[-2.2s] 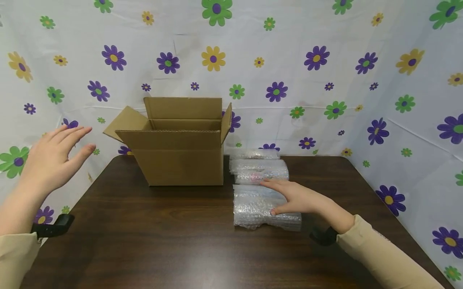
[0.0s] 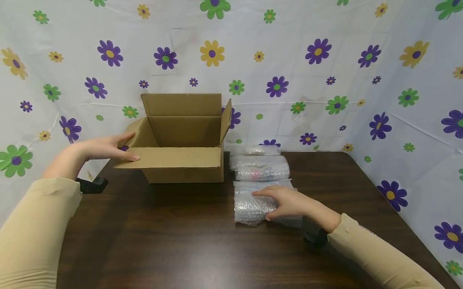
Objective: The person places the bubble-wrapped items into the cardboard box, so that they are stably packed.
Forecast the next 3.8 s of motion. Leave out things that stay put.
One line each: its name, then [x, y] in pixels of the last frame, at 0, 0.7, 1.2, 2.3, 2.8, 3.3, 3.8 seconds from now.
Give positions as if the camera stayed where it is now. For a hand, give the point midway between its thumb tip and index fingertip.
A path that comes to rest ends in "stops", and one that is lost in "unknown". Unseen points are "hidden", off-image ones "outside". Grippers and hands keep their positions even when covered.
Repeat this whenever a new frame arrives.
large bubble-wrapped bundle: [267, 209] [270, 208] [270, 199] [264, 179] [253, 169] [227, 155] [202, 146]
right hand: [259, 208] [261, 205] [261, 197] [255, 175] [242, 163] [217, 149] [191, 139]

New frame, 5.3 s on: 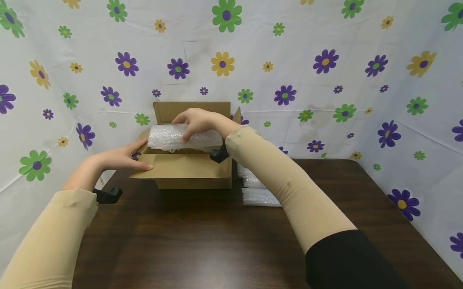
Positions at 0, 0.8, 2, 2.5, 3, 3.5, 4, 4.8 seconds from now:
large bubble-wrapped bundle: [185, 138] [187, 142] [188, 148] hidden hidden hidden hidden hidden
right hand: [175, 132] [180, 137] [181, 144] [181, 142] [180, 137] [199, 133] [239, 164] [259, 186]

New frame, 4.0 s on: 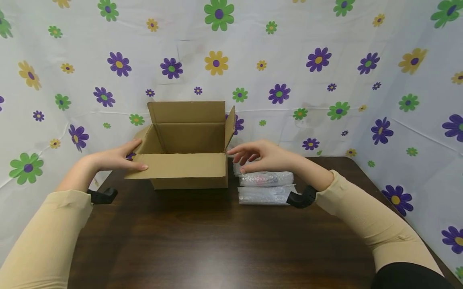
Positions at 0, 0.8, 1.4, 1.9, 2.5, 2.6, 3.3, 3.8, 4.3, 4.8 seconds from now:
slim bubble-wrapped bundle: [268, 195] [268, 195] [268, 195] [268, 195] [270, 203] [270, 203] [268, 205] [268, 204] [270, 200] [270, 200]
right hand: [233, 163] [254, 185] [263, 190] [264, 194] [264, 198] [264, 200] [263, 203] [263, 202] [265, 198] [263, 191]

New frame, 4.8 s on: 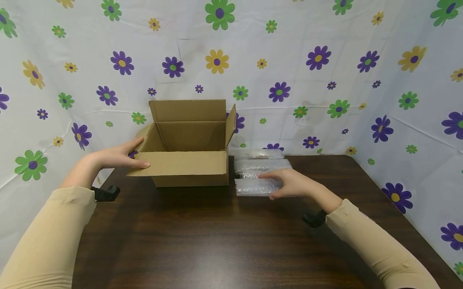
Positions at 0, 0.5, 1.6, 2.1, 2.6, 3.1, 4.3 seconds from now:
slim bubble-wrapped bundle: [268, 187] [268, 181] [267, 167] [260, 159] [237, 151] [205, 142] [181, 131]
right hand: [264, 188] [263, 184] [264, 168] [257, 159] [234, 153] [203, 142] [174, 130]

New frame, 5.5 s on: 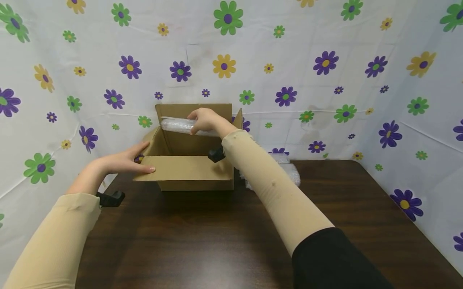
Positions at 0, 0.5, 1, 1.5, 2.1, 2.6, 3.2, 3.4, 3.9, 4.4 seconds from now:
slim bubble-wrapped bundle: [192, 127] [188, 128] [189, 128] [194, 129] [199, 146] [192, 153] stops
right hand: [187, 126] [181, 126] [183, 126] [190, 127] [191, 128] [191, 126] [207, 122] [225, 125] [256, 154] [265, 175]

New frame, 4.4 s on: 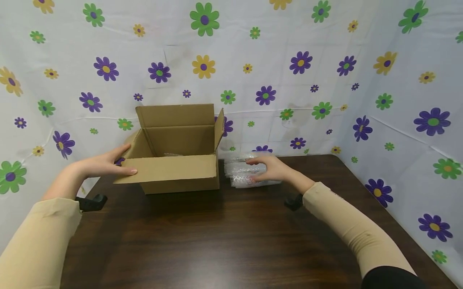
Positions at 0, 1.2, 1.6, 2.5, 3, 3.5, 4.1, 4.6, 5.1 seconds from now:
bubble-wrapped item with pink label: [256, 179] [255, 177] [254, 177] [255, 177] [256, 174] [257, 170] [254, 167] [254, 165] [259, 162]
right hand: [249, 172] [252, 179] [253, 181] [253, 181] [254, 177] [256, 175] [255, 170] [256, 167] [257, 163]

